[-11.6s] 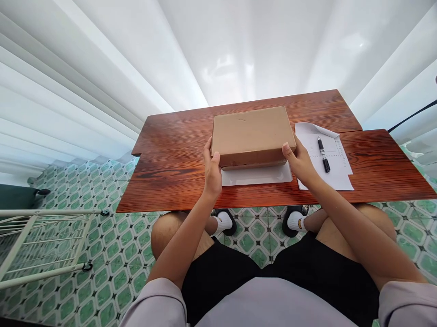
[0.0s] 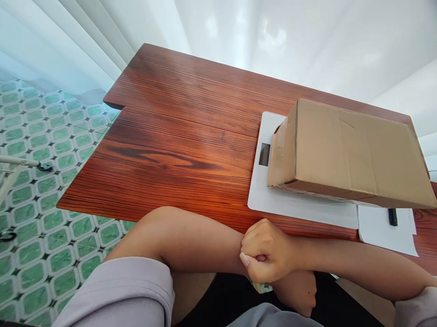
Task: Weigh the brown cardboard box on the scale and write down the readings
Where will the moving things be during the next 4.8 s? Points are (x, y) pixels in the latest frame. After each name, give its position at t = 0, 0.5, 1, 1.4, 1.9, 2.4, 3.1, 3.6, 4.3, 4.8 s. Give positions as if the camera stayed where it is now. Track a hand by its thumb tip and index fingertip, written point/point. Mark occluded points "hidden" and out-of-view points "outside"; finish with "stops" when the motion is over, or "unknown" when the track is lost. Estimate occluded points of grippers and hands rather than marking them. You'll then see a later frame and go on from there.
brown cardboard box: (348, 154) (348, 154) (348, 154) (348, 154) (348, 154) (342, 159) (342, 156) (303, 138) (187, 133) (186, 141)
right hand: (245, 260)/(265, 259) (236, 267)/(255, 266) (315, 281)/(340, 292) outside (425, 181)/(405, 152) (410, 186)/(394, 156) (406, 188)/(402, 153) unknown

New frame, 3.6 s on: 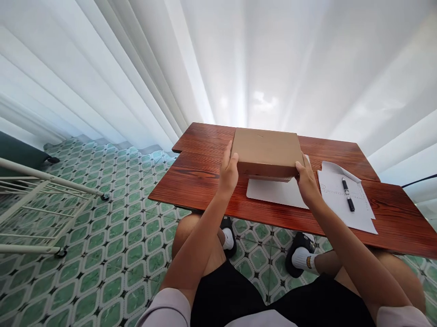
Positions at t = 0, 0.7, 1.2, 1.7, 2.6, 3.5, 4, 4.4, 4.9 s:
brown cardboard box: (267, 153) (217, 156) (216, 161) (217, 161) (209, 161) stops
black and silver pen: (348, 193) (348, 193) (348, 193) (348, 193) (348, 193) (348, 193) (348, 193) (347, 195) (345, 178)
left hand: (234, 153)/(231, 140) (183, 162)/(181, 150) (183, 167)/(182, 154) (185, 168)/(181, 155) (242, 177)/(250, 176) (302, 224)/(306, 224) (351, 242)/(352, 241) (351, 243)/(355, 246) (347, 240)/(352, 240)

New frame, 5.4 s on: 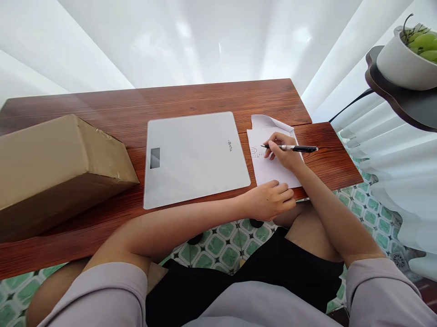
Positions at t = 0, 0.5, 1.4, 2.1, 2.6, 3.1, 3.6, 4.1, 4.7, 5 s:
black and silver pen: (290, 148) (287, 148) (287, 147) (287, 147) (285, 148) (272, 142) (270, 140) (268, 150) stops
left hand: (283, 206)/(287, 202) (281, 207)/(287, 202) (280, 206)/(286, 202) (280, 207)/(286, 202) (281, 205)/(286, 202) (282, 205)/(286, 202) (283, 205)/(287, 201) (278, 207)/(281, 204) (197, 203)/(204, 192) (117, 215)/(134, 194)
right hand: (267, 142)/(268, 146) (264, 147)/(270, 155) (265, 148)/(270, 155) (266, 148)/(271, 156) (275, 138)/(277, 138) (283, 145)/(280, 140) (282, 143)/(279, 138) (261, 136)/(266, 151) (246, 146)/(253, 157) (223, 155)/(224, 158)

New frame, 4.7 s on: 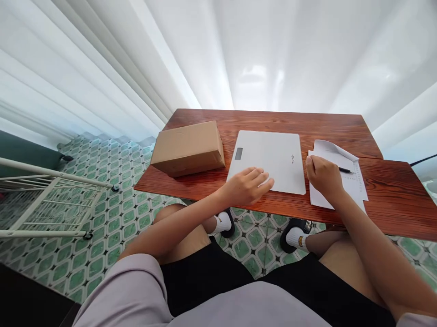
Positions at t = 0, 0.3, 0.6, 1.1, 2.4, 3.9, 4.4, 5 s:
brown cardboard box: (188, 148) (188, 148) (188, 148) (193, 148) (185, 141) (272, 139) (276, 145) (276, 147)
left hand: (266, 188)/(272, 182) (224, 176)/(235, 168) (160, 155)/(162, 139) (147, 153)/(142, 143) (150, 158)/(148, 149) (234, 147)/(233, 132) (240, 150)/(238, 137) (241, 151)/(239, 138)
right hand: (309, 160)/(313, 171) (291, 161)/(288, 165) (247, 145)/(245, 137) (212, 138)/(224, 128) (209, 139)/(210, 124) (309, 145)/(309, 129) (312, 151)/(310, 135) (311, 150)/(308, 137)

